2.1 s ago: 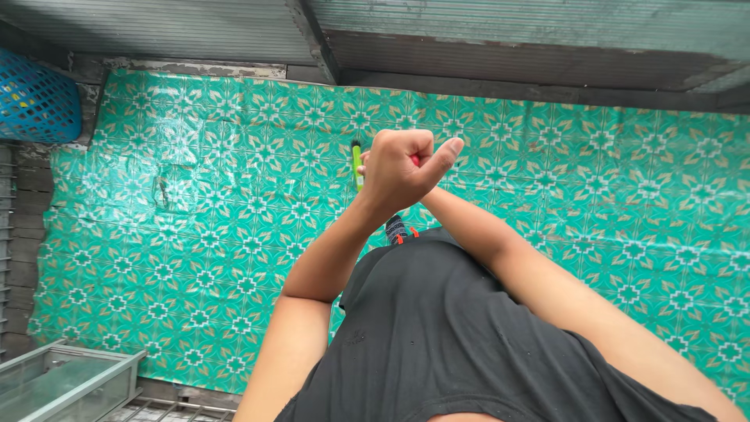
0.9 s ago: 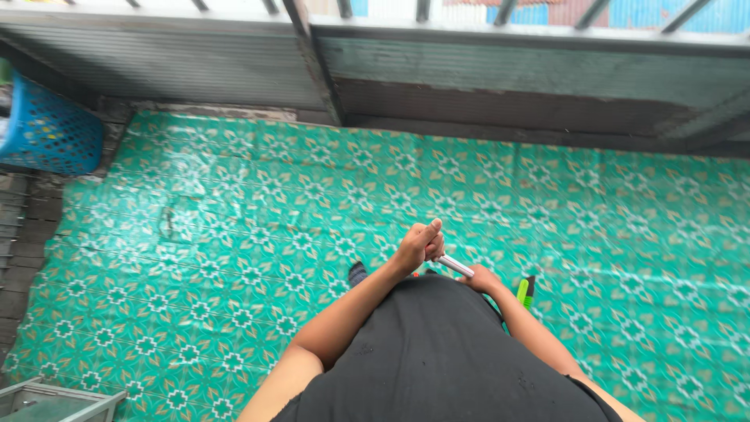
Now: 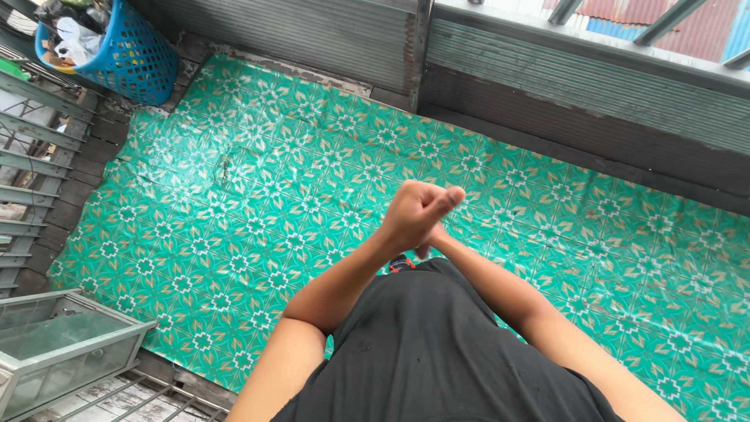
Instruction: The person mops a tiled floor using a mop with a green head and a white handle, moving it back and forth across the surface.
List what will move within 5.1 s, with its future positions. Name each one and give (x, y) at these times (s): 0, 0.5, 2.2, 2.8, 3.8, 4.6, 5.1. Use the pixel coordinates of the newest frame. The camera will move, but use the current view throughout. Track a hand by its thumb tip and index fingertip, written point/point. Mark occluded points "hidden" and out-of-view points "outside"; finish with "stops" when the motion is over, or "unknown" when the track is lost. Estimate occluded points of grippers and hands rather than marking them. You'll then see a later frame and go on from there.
mop with green head and white handle: (423, 223) (457, 227) (339, 127) (391, 99) (433, 121) (307, 22) (427, 82)
left hand: (453, 195)/(429, 230) (592, 264)/(538, 265) (420, 102)/(379, 121) (483, 80)/(433, 93) (433, 45)/(411, 73) outside (392, 13)/(387, 28)
right hand: (393, 214)/(397, 215) (427, 229)/(426, 217) (366, 123)/(361, 132) (453, 107)/(414, 109) (424, 148)/(427, 148) (318, 75)/(315, 73) (435, 117)/(438, 118)

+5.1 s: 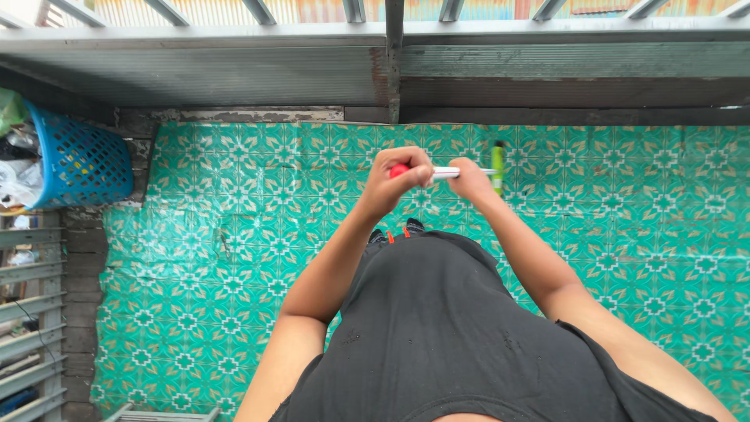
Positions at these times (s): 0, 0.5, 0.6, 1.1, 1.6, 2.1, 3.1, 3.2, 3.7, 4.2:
mop with green head and white handle: (450, 172) (430, 165) (407, 165) (269, 190) (195, 228) (362, 241) (233, 267) (195, 269) (120, 289) (210, 290)
left hand: (428, 172)/(421, 182) (399, 150)/(395, 172) (367, 147)/(365, 172) (218, 159)/(226, 188) (184, 241)/(182, 244) (288, 272)/(279, 277) (154, 280)/(162, 297) (131, 291)/(138, 304) (137, 311)/(130, 318) (61, 389)/(70, 376)
right hand: (449, 173)/(452, 172) (423, 172)/(430, 170) (403, 171)/(410, 171) (272, 196)/(276, 196) (198, 207)/(222, 213) (382, 235)/(386, 236) (255, 250)/(258, 247) (226, 252)/(230, 249) (139, 278)/(141, 271) (255, 269)/(267, 264)

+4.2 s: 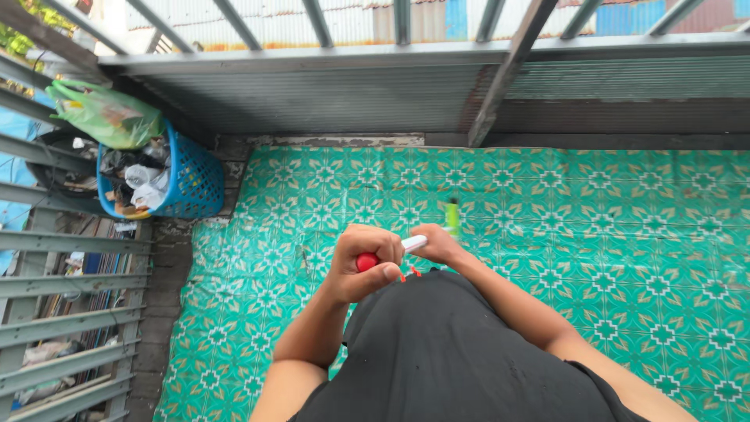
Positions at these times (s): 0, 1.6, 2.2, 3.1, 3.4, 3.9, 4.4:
mop with green head and white handle: (416, 243) (282, 246) (345, 241) (348, 216) (283, 211) (174, 248) (274, 213)
left hand: (398, 272)/(378, 273) (298, 238)/(282, 259) (290, 268)/(271, 274) (310, 206)/(305, 229) (245, 209)/(236, 234) (205, 213)/(198, 236) (200, 225)/(192, 241)
right hand: (409, 249)/(420, 245) (312, 236)/(298, 251) (358, 242)/(362, 242) (363, 221)/(362, 219) (293, 234)/(296, 233) (247, 206)/(227, 229) (307, 218)/(310, 215)

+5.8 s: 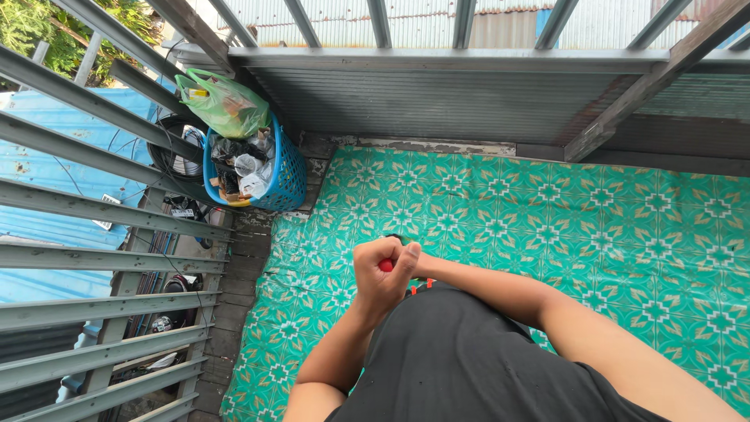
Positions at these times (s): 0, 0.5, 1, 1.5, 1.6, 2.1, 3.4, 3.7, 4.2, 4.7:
mop with green head and white handle: (388, 263) (373, 253) (386, 233) (359, 260) (352, 258) (321, 298) (310, 252) (290, 274) (279, 290) (351, 298)
left hand: (413, 245)/(398, 269) (345, 287)/(341, 307) (373, 259)/(378, 273) (334, 280)/(347, 293) (324, 288)/(337, 302) (268, 334)/(285, 350) (273, 257)/(283, 267) (236, 267)/(247, 282) (106, 323)/(172, 333) (283, 265)/(288, 288)
right hand: (385, 269)/(383, 267) (380, 250)/(380, 246) (379, 230)/(384, 221) (361, 266)/(365, 261) (352, 286)/(355, 281) (333, 299)/(334, 294) (329, 263)/(325, 253) (311, 286)/(307, 279) (319, 290)/(325, 285) (365, 303)/(376, 299)

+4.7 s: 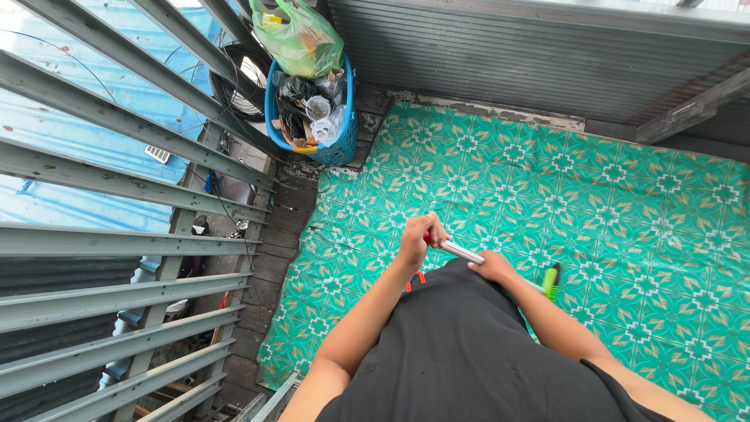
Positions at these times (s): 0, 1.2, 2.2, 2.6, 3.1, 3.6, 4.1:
mop with green head and white handle: (471, 256) (359, 226) (366, 215) (417, 214) (437, 284) (528, 346) (528, 315)
left hand: (427, 212)/(430, 237) (367, 232)/(366, 253) (455, 193)/(425, 220) (424, 242)/(408, 208) (437, 279)/(442, 285) (515, 329)/(517, 331) (508, 304)/(517, 310)
right hand: (464, 263)/(472, 261) (341, 249)/(340, 250) (357, 236)/(357, 228) (411, 242)/(407, 237) (430, 284)/(435, 276) (478, 331)/(487, 335) (484, 315)/(495, 315)

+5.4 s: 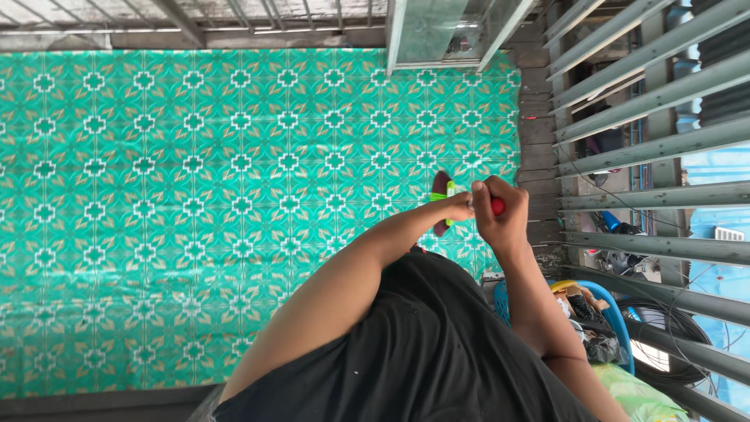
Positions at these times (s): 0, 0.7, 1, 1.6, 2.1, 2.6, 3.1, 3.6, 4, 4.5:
mop with green head and white handle: (470, 204) (425, 240) (394, 235) (377, 216) (511, 196) (572, 196) (542, 189) (387, 166) (369, 174) (507, 140)
left hand: (489, 215)/(487, 213) (439, 238)/(435, 234) (397, 234)/(385, 230) (383, 217)/(370, 211) (507, 204)/(500, 200) (565, 208)/(562, 205) (534, 203)/(522, 201) (390, 176)/(378, 173) (373, 176)/(356, 168) (504, 161)/(497, 157)
right hand: (476, 181)/(482, 202) (406, 296)/(426, 287) (430, 269)/(448, 256) (422, 211)/(421, 216) (570, 187)/(569, 196) (616, 181)/(627, 194) (592, 185)/(598, 184) (452, 159)/(453, 159) (410, 169)/(410, 168) (567, 111)/(569, 123)

